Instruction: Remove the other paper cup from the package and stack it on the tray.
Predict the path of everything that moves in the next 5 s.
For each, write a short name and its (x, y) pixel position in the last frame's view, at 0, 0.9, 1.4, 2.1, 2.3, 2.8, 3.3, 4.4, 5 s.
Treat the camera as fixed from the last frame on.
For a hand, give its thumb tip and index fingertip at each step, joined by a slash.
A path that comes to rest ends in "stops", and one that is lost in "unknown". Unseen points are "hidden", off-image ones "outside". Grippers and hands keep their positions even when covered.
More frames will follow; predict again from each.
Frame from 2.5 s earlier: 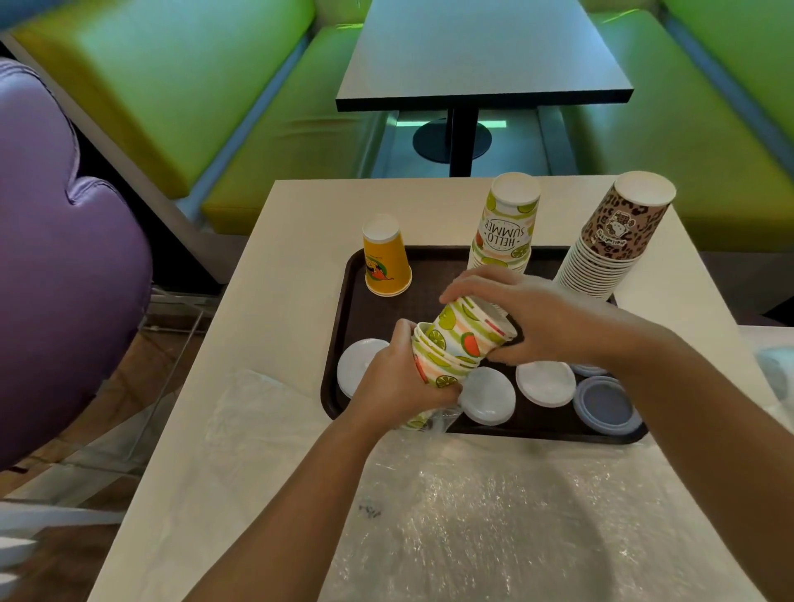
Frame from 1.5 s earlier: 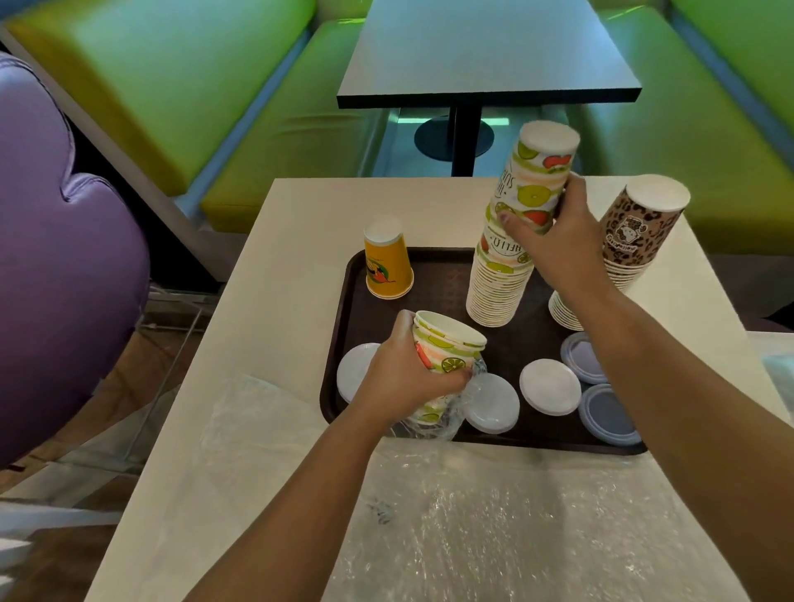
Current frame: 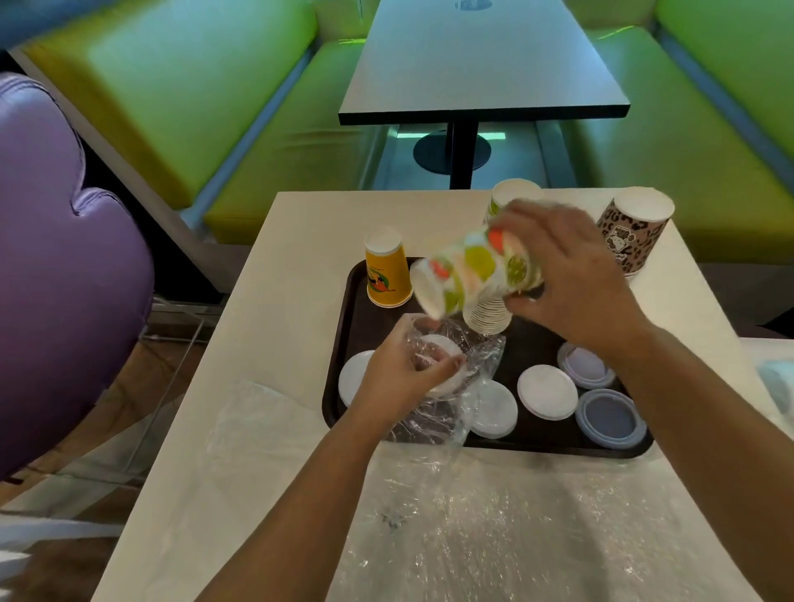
fruit-print paper cup: (478, 271) (512, 221) stops
clear plastic cup sleeve: (444, 391) (436, 384) (460, 406) (531, 525) (565, 561) (474, 583) (412, 582) (430, 570) (438, 569)
left hand: (464, 358)/(445, 326) (447, 336)/(436, 322) (454, 325)/(460, 321) (415, 504)/(422, 472) (406, 527)/(389, 498) (338, 464)/(302, 488) (401, 535)/(402, 473) (339, 510)/(342, 448) (372, 480)/(373, 439)
right hand: (496, 288)/(494, 215) (481, 260)/(519, 226) (440, 384)/(463, 313) (602, 352)/(608, 323) (679, 385)/(690, 356) (692, 556)/(689, 527) (416, 558)/(436, 493) (562, 518)/(595, 479) (586, 513)/(609, 483)

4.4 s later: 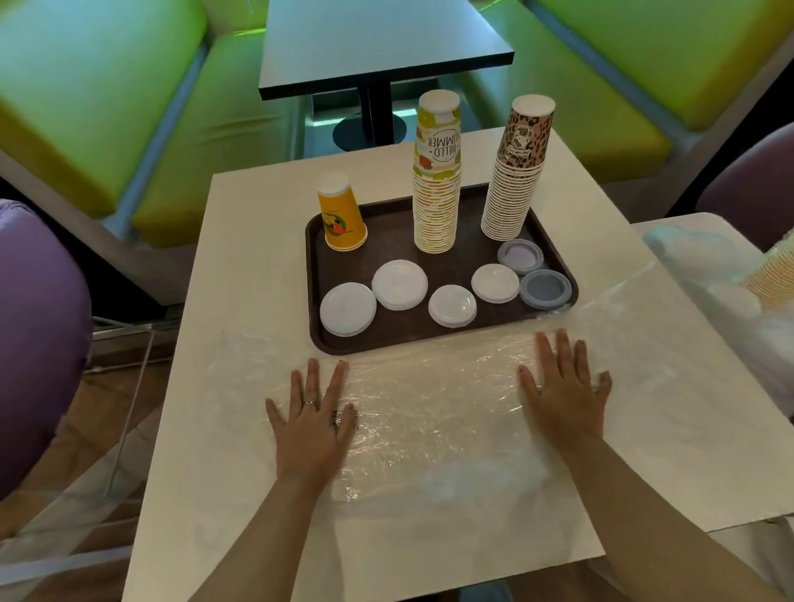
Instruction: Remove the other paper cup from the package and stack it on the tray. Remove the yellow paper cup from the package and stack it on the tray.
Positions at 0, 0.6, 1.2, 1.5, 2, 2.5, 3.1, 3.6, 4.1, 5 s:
stack of yellow paper cups in plastic wrap: (777, 273) (777, 273) (777, 273) (777, 273) (777, 273) outside outside outside (753, 251) (474, 321)
left hand: (348, 405)/(338, 362) (371, 375)/(363, 345) (596, 249)/(583, 209) (732, 221)/(709, 173) outside/(785, 182) outside outside outside (721, 332)/(745, 292) (533, 395)/(468, 304)
right hand: (525, 368)/(543, 335) (540, 354)/(553, 332) (684, 277)/(683, 264) outside outside (786, 271)/outside (784, 269)/outside outside outside (485, 329)/(534, 212)

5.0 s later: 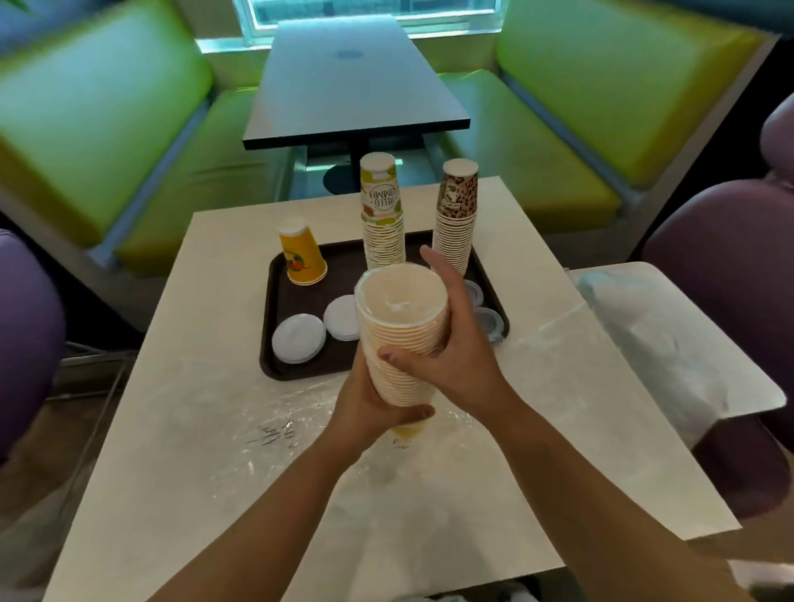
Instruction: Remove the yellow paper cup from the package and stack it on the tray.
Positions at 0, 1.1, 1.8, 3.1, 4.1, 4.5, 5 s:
stack of yellow paper cups in plastic wrap: (403, 351) (409, 377) (405, 381) (413, 367) (409, 364) (405, 370) (413, 351)
left hand: (436, 417)/(390, 335) (434, 422)/(405, 380) (443, 431)/(394, 376) (453, 427)/(400, 365) (441, 423)/(400, 367) (438, 443)/(416, 397) (446, 409)/(395, 338)
right hand: (383, 355)/(423, 257) (389, 434)/(418, 358) (403, 450)/(410, 428) (548, 392)/(550, 380) (437, 400)/(455, 329) (392, 430)/(420, 342) (392, 415)/(409, 358)

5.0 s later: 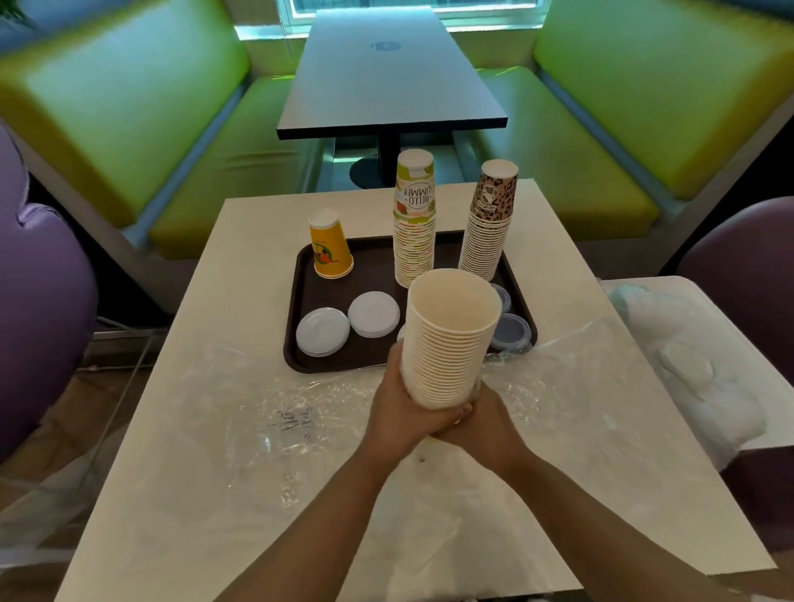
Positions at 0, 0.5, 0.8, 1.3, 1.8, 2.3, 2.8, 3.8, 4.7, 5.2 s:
stack of yellow paper cups in plastic wrap: (440, 354) (332, 327) (316, 368) (300, 366) (287, 376) (278, 362) (280, 322) (250, 305) (277, 323) (279, 332)
yellow paper cup: hidden hidden hidden hidden hidden (319, 294) (299, 250) (329, 228) (279, 211) (279, 211)
left hand: (472, 417)/(424, 340) (352, 383)/(304, 306) (333, 408)/(301, 334) (350, 387)/(303, 314) (362, 363)/(329, 308) (360, 338)/(322, 285) (317, 283)/(295, 258) (279, 269)/(261, 248) (314, 292)/(281, 261) (323, 297)/(289, 267)
right hand: (415, 417)/(434, 360) (348, 377)/(369, 292) (343, 350)/(374, 288) (334, 337)/(354, 304) (326, 333)/(344, 317) (339, 301)/(332, 267) (349, 266)/(287, 236) (322, 261)/(354, 229) (272, 277)/(279, 249) (283, 279)/(286, 241)

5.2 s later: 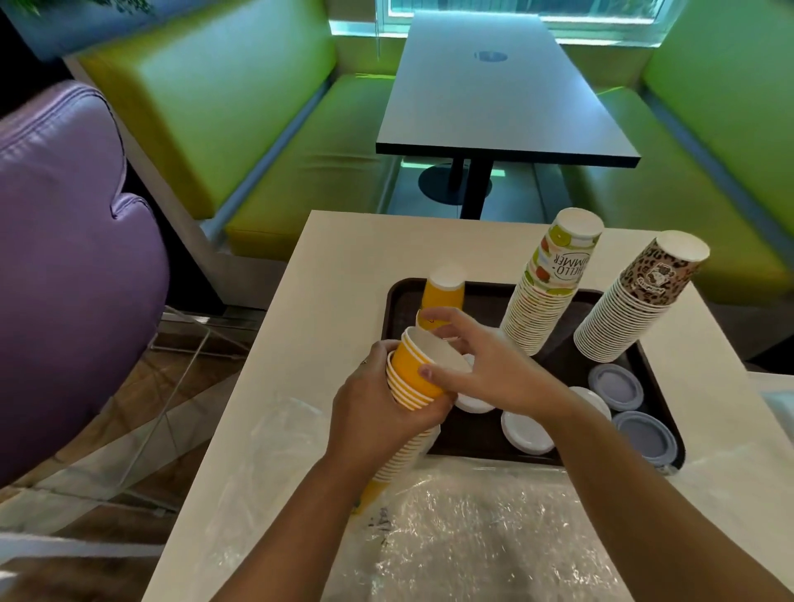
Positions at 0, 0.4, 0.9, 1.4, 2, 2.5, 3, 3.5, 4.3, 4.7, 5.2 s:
stack of yellow paper cups in plastic wrap: (397, 428) (396, 432) (382, 426) (382, 406) (386, 400) (391, 422) (386, 433) (386, 428) (378, 410) (380, 408) (395, 421)
yellow paper cup: (424, 364) (442, 371) (446, 253) (443, 265) (436, 286) (436, 286) (436, 286) (436, 286) (436, 286) hidden hidden
yellow paper cup: hidden hidden hidden hidden hidden (413, 371) (426, 360) (431, 357) (448, 279) (447, 294) (443, 289)
left hand: (459, 396)/(413, 341) (460, 406)/(414, 344) (437, 386)/(395, 328) (436, 379)/(396, 321) (442, 380)/(396, 317) (454, 416)/(394, 326) (449, 406)/(402, 344) (447, 401)/(405, 344) (434, 379)/(387, 328) (434, 378)/(385, 329) (455, 400)/(403, 339)
right hand: (415, 367)/(415, 310) (460, 386)/(404, 327) (463, 295)/(470, 221) (430, 297)/(468, 267) (434, 299)/(462, 270) (397, 392)/(397, 333) (426, 365)/(406, 292) (471, 363)/(412, 319) (428, 310)/(462, 276) (431, 326)/(466, 285) (404, 383)/(401, 330)

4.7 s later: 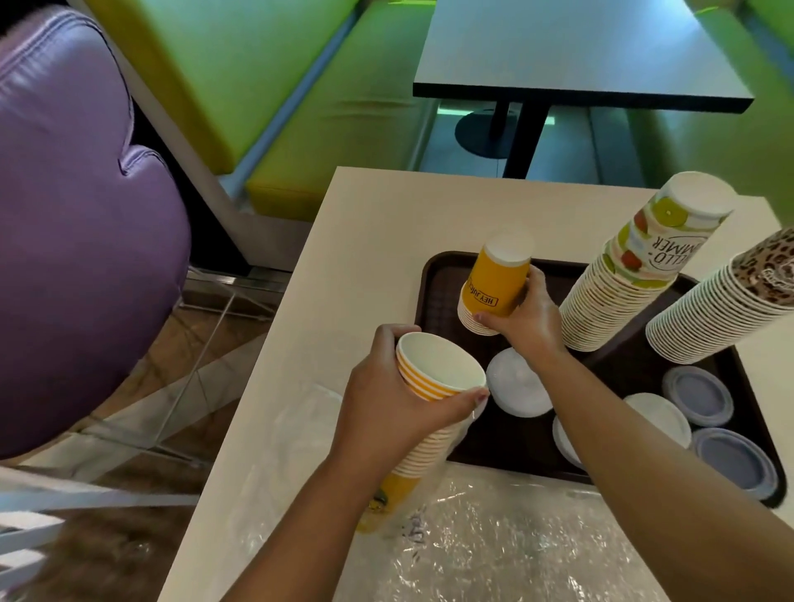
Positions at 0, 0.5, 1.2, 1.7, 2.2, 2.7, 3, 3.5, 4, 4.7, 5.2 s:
stack of yellow paper cups in plastic wrap: (416, 428) (434, 449) (431, 471) (424, 472) (421, 446) (418, 424) (418, 421) (424, 436) (419, 462) (426, 467) (448, 471)
yellow paper cup: (498, 278) (515, 295) (515, 295) (515, 295) (515, 295) (515, 295) hidden hidden hidden hidden hidden
yellow paper cup: hidden (468, 410) (508, 452) (494, 409) (558, 170) (508, 251) (501, 266) (528, 285) stops
yellow paper cup: hidden hidden hidden hidden hidden hidden hidden hidden (447, 395) (494, 363) (510, 372)
left hand: (485, 397)/(424, 328) (513, 430)/(448, 345) (513, 449)/(453, 357) (505, 439)/(452, 355) (491, 407)/(433, 321) (483, 393)/(430, 316) (480, 393)/(427, 323) (490, 411)/(427, 336) (497, 469)/(430, 372) (494, 451)/(445, 365) (524, 461)/(478, 362)
right hand: (474, 312)/(518, 265) (448, 405)/(444, 329) (476, 414)/(449, 315) (524, 394)/(439, 351) (527, 221)/(563, 184) (474, 288)/(515, 249) (470, 303)/(511, 262) (460, 338)/(466, 269) (422, 424)/(422, 329) (504, 341)/(477, 269) (540, 357)/(450, 310)

